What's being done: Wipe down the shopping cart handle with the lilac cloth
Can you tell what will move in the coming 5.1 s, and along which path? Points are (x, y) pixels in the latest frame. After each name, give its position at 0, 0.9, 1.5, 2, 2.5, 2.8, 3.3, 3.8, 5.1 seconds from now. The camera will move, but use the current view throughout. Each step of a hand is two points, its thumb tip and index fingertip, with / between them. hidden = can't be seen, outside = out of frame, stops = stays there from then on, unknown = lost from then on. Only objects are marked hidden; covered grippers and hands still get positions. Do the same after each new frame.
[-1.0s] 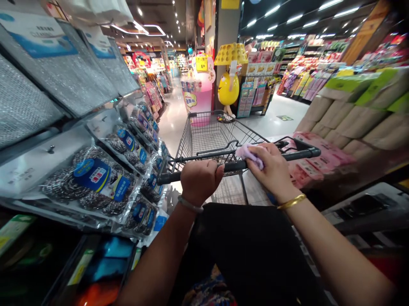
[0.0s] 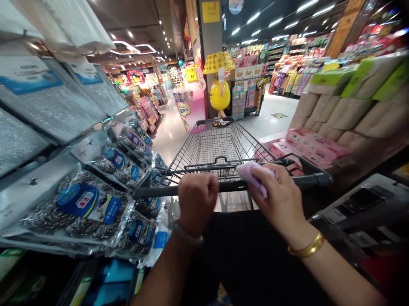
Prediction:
metal shopping cart: (221, 156) (226, 156) (227, 149) (230, 150) (230, 149) (228, 149) (229, 148) (231, 144) (211, 150)
lilac cloth: (254, 176) (274, 182) (273, 183) (277, 175) (275, 188) (301, 176) (287, 183) (251, 194) (209, 176)
left hand: (214, 178)/(214, 187) (238, 179)/(232, 190) (226, 168)/(219, 178) (222, 163)/(218, 172) (258, 184)/(260, 181) (257, 182)/(259, 183) (231, 179)/(235, 183) (231, 192)/(237, 179) (180, 183)/(184, 189)
right hand: (252, 185)/(250, 171) (275, 195)/(272, 179) (279, 195)/(272, 179) (276, 188)/(275, 171) (282, 198)/(275, 183) (297, 187)/(301, 171) (286, 194)/(295, 183) (256, 207)/(257, 201) (210, 186)/(207, 179)

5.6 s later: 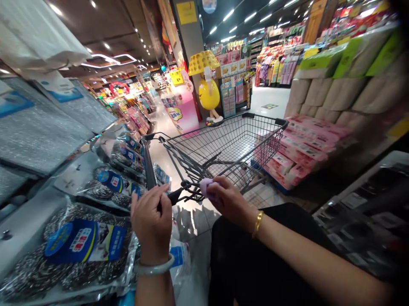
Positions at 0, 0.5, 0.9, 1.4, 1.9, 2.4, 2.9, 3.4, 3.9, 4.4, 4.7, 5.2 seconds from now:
lilac cloth: (206, 186) (203, 185) (218, 175) (226, 175) (247, 165) (239, 171) (226, 177) (227, 177) (222, 178) (216, 186) stops
left hand: (166, 195)/(171, 188) (197, 187)/(198, 176) (214, 176)/(214, 164) (225, 171)/(220, 166) (222, 178)/(215, 172) (223, 181)/(217, 173) (217, 185)/(216, 171) (219, 184)/(217, 168) (211, 183)/(215, 166) (210, 186)/(215, 167) (210, 184)/(216, 168) (211, 182)/(213, 171)
right hand: (216, 192)/(211, 187) (207, 196)/(203, 192) (219, 184)/(217, 177) (227, 179)/(226, 173) (246, 168)/(246, 162) (236, 175)/(237, 169) (226, 182)/(226, 176) (226, 180)/(226, 175) (221, 185)/(222, 180) (214, 193)/(214, 188) (216, 192)/(216, 186) (220, 194)/(219, 188)

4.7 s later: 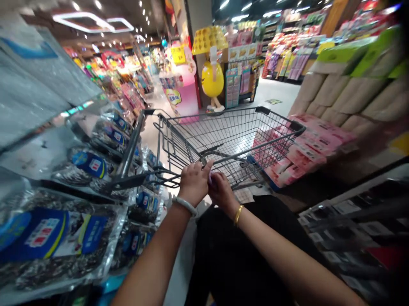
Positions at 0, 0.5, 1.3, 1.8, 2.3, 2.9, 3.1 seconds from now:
metal shopping cart: (219, 144) (220, 141) (225, 139) (230, 137) (231, 138) (235, 134) (238, 134)
lilac cloth: (212, 178) (212, 180) (233, 174) (237, 170) (246, 168) (258, 161) (268, 150)
left hand: (205, 178)/(212, 161) (205, 176)/(209, 164) (237, 159)/(230, 160) (234, 159)/(229, 160) (243, 156)/(241, 156) (257, 151)/(251, 152) (260, 147)/(255, 150)
right hand: (210, 187)/(210, 181) (214, 188)/(214, 182) (228, 177)/(230, 169) (235, 176)/(237, 170) (244, 171)/(246, 166) (257, 164)/(260, 160) (266, 154)/(269, 150)

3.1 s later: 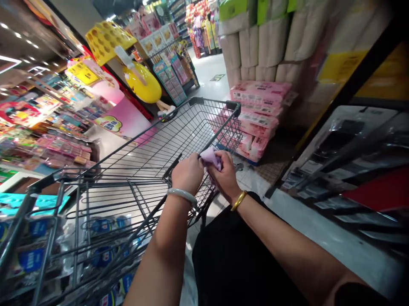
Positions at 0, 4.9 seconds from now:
metal shopping cart: (165, 160) (187, 153)
left hand: (200, 160)/(199, 163) (244, 147)/(243, 140)

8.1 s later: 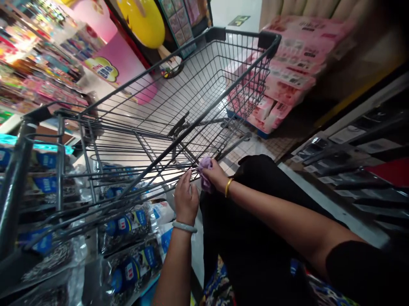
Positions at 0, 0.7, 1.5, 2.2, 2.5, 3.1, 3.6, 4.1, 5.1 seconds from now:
metal shopping cart: (179, 123) (170, 131) (147, 141) (152, 131) (158, 126) (158, 123) (159, 129) (158, 123) (154, 124)
lilac cloth: (205, 170) (191, 185) (151, 192) (167, 142) (178, 127) (206, 103) (197, 116) (195, 120) (198, 118)
left hand: (192, 184)/(191, 171) (183, 195)/(175, 181) (147, 222)/(138, 204) (168, 163)/(147, 148) (164, 160)/(153, 146) (160, 159)/(154, 152) (142, 155)/(143, 156) (139, 149)/(140, 155) (137, 143)/(140, 149)
right hand: (197, 169)/(202, 163) (182, 185)/(188, 177) (157, 203)/(146, 193) (176, 145)/(163, 146) (192, 128)/(176, 127) (214, 107)/(208, 107) (207, 119)/(203, 119) (204, 124)/(199, 122) (203, 123)/(198, 120)

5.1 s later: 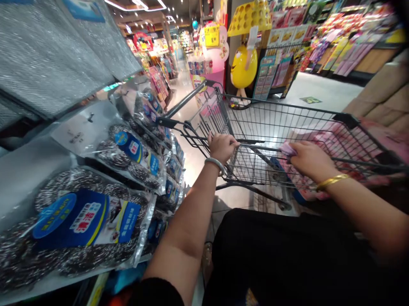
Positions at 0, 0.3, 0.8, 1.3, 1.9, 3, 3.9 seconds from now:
metal shopping cart: (259, 138) (268, 137) (268, 135) (275, 132) (275, 141) (281, 148) (289, 147)
lilac cloth: (288, 150) (276, 147) (293, 158) (308, 173) (330, 200) (345, 198) (314, 198)
left hand: (237, 142)/(233, 146) (270, 145)/(271, 141) (266, 141)/(262, 150) (303, 162)/(299, 168) (278, 162)/(271, 172) (321, 209)/(308, 216) (292, 190)/(281, 204)
right hand: (291, 156)/(285, 151) (282, 155)/(275, 144) (308, 167)/(299, 158) (322, 190)/(305, 174) (352, 214)/(332, 207) (358, 216)/(334, 199) (331, 214)/(316, 200)

